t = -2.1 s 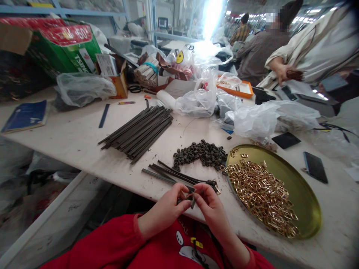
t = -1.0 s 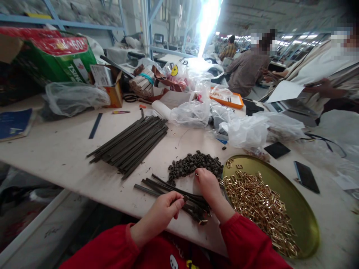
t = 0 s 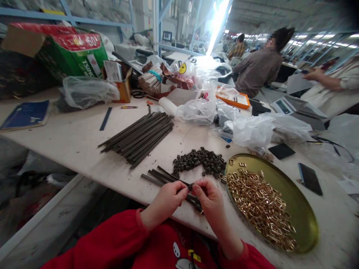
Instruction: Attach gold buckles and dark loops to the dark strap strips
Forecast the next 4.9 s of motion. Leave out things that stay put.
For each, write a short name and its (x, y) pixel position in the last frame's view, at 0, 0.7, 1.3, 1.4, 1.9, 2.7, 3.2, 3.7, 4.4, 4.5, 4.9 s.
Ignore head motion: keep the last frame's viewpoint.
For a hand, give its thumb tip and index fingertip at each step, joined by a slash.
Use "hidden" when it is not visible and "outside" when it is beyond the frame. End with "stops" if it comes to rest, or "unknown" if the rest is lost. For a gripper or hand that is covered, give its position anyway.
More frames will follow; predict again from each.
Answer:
dark strap with gold buckle: (186, 189) (186, 189) (186, 205) (187, 205) (192, 206) (191, 207) (193, 204) (207, 211) (182, 190) (186, 185) (180, 181)
small dark loop: (191, 187) (189, 190) (187, 200) (187, 200) (188, 207) (188, 209) (189, 206) (198, 211) (202, 195) hidden hidden
left hand: (188, 189)/(188, 198) (184, 192)/(191, 184) (185, 198)/(183, 183) (186, 199)/(185, 188) (185, 212)/(191, 201) (192, 212)/(192, 201) (191, 211)/(186, 221) (196, 218)/(197, 229) (187, 193)/(183, 193) (184, 187)/(182, 190) (158, 139)/(158, 139)
right hand: (195, 186)/(195, 189) (192, 191)/(190, 192) (188, 202)/(185, 196) (189, 201)/(188, 195) (195, 197)/(195, 202) (191, 203)/(189, 207) (195, 204)/(184, 196) (205, 203)/(190, 205) (202, 198)/(203, 198) (204, 195)/(205, 194) (201, 195)/(205, 186)

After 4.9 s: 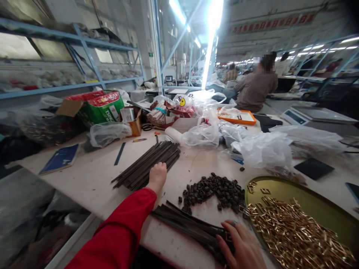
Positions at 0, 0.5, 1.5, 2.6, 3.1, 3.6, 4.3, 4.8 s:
dark strap strip: hidden (183, 167) (197, 247) (199, 245) (194, 257) (192, 236) (194, 235) (198, 244)
left hand: (166, 170)/(166, 170) (174, 182)/(177, 179) (198, 242)/(205, 262) (199, 251)/(212, 248) (196, 256)/(207, 253) (206, 246)/(205, 249) (203, 247)/(200, 252) (204, 246)/(204, 255)
right hand: (220, 238)/(223, 225) (228, 211)/(223, 207) (215, 223)/(209, 219) (216, 227)/(213, 231) (213, 230)/(210, 232) (207, 240)/(203, 237) (206, 248)/(201, 242) (209, 246)/(202, 241)

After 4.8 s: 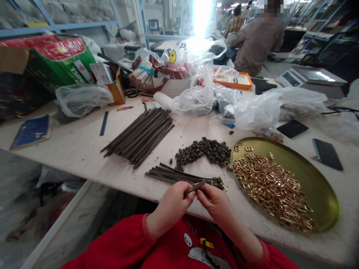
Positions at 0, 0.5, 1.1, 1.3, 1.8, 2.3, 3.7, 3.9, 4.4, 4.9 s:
dark strap strip: (188, 191) (188, 192) (187, 189) (188, 193) (192, 208) (195, 202) (191, 200) (189, 204) (191, 200) (191, 200)
small dark loop: (196, 192) (196, 192) (197, 194) (197, 194) (198, 195) (198, 196) (194, 198) (193, 202) hidden hidden
left hand: (193, 192)/(193, 197) (194, 194)/(194, 199) (194, 197)/(194, 197) (190, 195)/(191, 197) (190, 203)/(191, 205) (192, 201)/(193, 201) (195, 201)/(195, 217) (194, 209)/(191, 220) (190, 206)/(190, 219) (189, 207)/(188, 217)
right hand: (197, 191)/(191, 189) (196, 195)/(193, 194) (197, 196)/(192, 194) (197, 190)/(197, 198) (197, 197)/(198, 200) (201, 197)/(199, 196) (197, 198)/(196, 197) (197, 198)/(194, 196) (200, 190)/(197, 191) (200, 193)/(199, 194)

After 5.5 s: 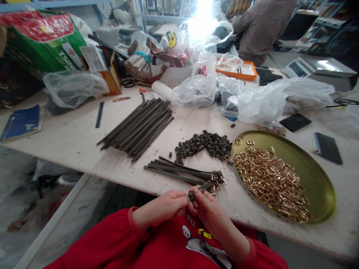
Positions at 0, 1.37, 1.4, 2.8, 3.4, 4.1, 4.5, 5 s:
dark strap strip: (190, 197) (190, 197) (190, 197) (189, 193) (188, 194) (193, 182) (194, 174) (193, 182)
left hand: (192, 201)/(193, 213) (190, 199)/(186, 206) (190, 199)/(186, 207) (189, 197)/(185, 205) (187, 198)/(185, 207) (194, 187)/(192, 196) (195, 179)/(194, 189) (194, 186)/(194, 194)
right hand: (196, 189)/(191, 193) (196, 199)/(194, 191) (196, 199)/(194, 191) (191, 192)/(189, 193) (189, 195)/(188, 192) (201, 186)/(198, 194) (248, 159)/(245, 158) (248, 156)/(245, 156)

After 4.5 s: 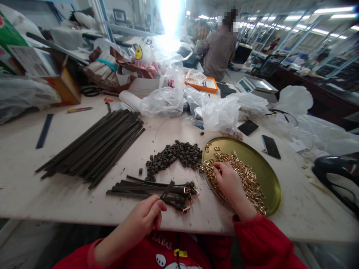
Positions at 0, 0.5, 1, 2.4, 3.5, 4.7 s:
dark strap strip: (164, 195) (163, 205) (163, 210) (156, 199) (158, 201) (154, 219)
gold buckle: hidden hidden (199, 169) (164, 200) (169, 197) (158, 216)
left hand: (164, 201)/(165, 213) (163, 210)/(165, 218) (160, 216)/(166, 219) (162, 198)/(161, 204) (157, 204)/(157, 219) (159, 224)/(160, 227)
right hand: (216, 168)/(213, 167) (216, 164)/(213, 164) (202, 168)/(202, 168) (165, 201)/(167, 200) (170, 199)/(172, 193) (161, 214)/(163, 216)

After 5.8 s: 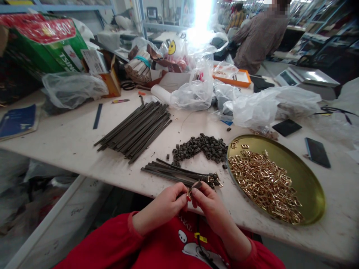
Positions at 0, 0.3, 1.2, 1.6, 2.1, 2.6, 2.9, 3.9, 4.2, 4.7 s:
dark strap strip: (186, 194) (186, 193) (186, 192) (185, 194) (189, 201) (188, 196) (188, 194) (188, 197) (192, 196) (196, 186)
gold buckle: (189, 193) (191, 190) (188, 193) (188, 196) (192, 201) (191, 197) (191, 193) (191, 194) (198, 194) (208, 194)
left hand: (191, 196)/(190, 203) (188, 195)/(186, 199) (188, 194)/(185, 197) (187, 194)/(182, 198) (195, 202)/(191, 205) (189, 199)/(190, 203) (189, 197)/(192, 200) (190, 204)/(194, 182) (195, 196)/(199, 196) (196, 188)/(197, 190)
right hand: (193, 189)/(193, 195) (193, 187)/(194, 191) (195, 192)/(191, 187) (192, 196)/(185, 195) (202, 208)/(196, 204) (196, 198)/(195, 199) (195, 196)/(197, 195) (194, 194)/(193, 184) (195, 188)/(195, 182) (223, 167)/(222, 168)

